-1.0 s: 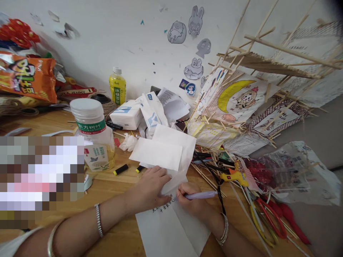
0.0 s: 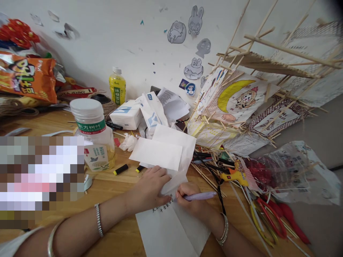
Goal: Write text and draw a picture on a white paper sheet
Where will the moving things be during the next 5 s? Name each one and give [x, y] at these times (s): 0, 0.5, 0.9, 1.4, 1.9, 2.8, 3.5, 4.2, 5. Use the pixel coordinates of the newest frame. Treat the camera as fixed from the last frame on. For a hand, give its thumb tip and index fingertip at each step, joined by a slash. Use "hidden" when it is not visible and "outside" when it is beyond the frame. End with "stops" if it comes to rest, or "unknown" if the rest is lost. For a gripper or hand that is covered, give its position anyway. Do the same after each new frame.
light purple pen: [196, 196] [196, 196] [198, 193] [198, 195] [197, 196] [197, 195] [197, 195] [197, 194] [200, 190]
right hand: [177, 194]/[186, 201] [178, 193]/[186, 200] [179, 190]/[187, 198] [180, 190]/[188, 197] [179, 191]/[188, 198] [180, 191]/[188, 198] [180, 191]/[188, 197] [180, 191]/[188, 198] [182, 189]/[189, 196]

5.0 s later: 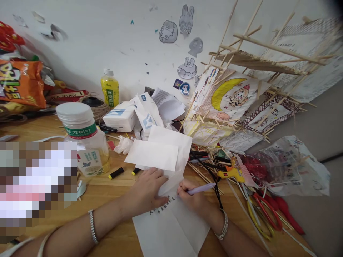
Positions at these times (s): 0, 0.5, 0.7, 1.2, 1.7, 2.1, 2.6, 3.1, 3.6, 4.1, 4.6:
light purple pen: [197, 190] [196, 192] [196, 191] [196, 191] [196, 190] [196, 191] [196, 191] [215, 188] [210, 187] [215, 194] [203, 196]
white paper sheet with handwriting: [170, 223] [170, 223] [170, 223] [170, 223] [170, 223] [170, 223] [170, 223] [170, 223] [182, 210] [182, 213] [182, 194]
left hand: [166, 199]/[165, 188] [165, 198]/[165, 188] [166, 198]/[166, 189] [165, 198]/[166, 187] [165, 197]/[166, 187] [166, 197]/[166, 187] [165, 197]/[165, 188] [166, 190]/[165, 189] [169, 193]/[168, 187] [167, 194]/[167, 192] [164, 181]/[166, 179]
right hand: [180, 189]/[187, 196] [178, 189]/[187, 196] [179, 188]/[187, 195] [180, 188]/[187, 195] [180, 189]/[187, 196] [179, 189]/[187, 196] [180, 188]/[187, 195] [198, 173]/[193, 171] [193, 172]/[192, 168] [195, 182]/[190, 183] [184, 188]/[189, 200]

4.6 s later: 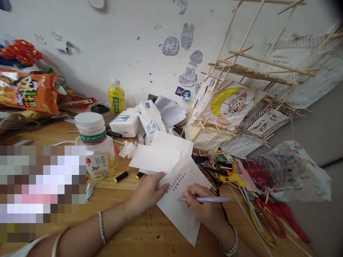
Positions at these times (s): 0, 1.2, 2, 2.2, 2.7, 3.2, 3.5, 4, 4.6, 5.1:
light purple pen: [205, 199] [198, 201] stops
white paper sheet with handwriting: [184, 198] [187, 207] stops
left hand: [167, 184]/[168, 183] [168, 203]/[171, 192] stops
right hand: [186, 192]/[191, 204] [181, 197]/[190, 205] [181, 196]/[191, 204] [183, 193]/[192, 202] [183, 194]/[192, 202] [182, 196]/[191, 205] [181, 198]/[190, 205] [182, 195]/[191, 204] stops

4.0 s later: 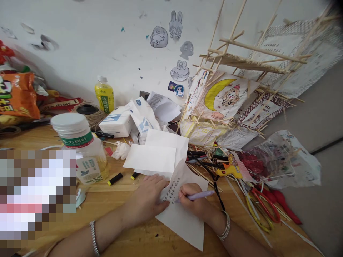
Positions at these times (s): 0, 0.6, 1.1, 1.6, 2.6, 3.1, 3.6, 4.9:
light purple pen: [195, 196] [195, 195] [195, 196] [214, 179] [206, 182] [207, 190] [198, 188] [190, 198]
white paper sheet with handwriting: [184, 204] [184, 204] [184, 204] [179, 201] [176, 206] [179, 216] [179, 226] [179, 226]
left hand: [166, 201]/[168, 191] [166, 200]/[168, 191] [166, 201]/[168, 191] [166, 186]/[169, 185] [163, 188]/[169, 177] [168, 222]/[178, 193] [167, 222]/[177, 191] [168, 221]/[179, 193]
right hand: [180, 193]/[189, 200] [180, 192]/[189, 200] [180, 191]/[188, 198] [201, 169]/[200, 178] [196, 174]/[193, 172] [186, 188]/[184, 187] [180, 192]/[182, 192] [173, 198]/[183, 205]

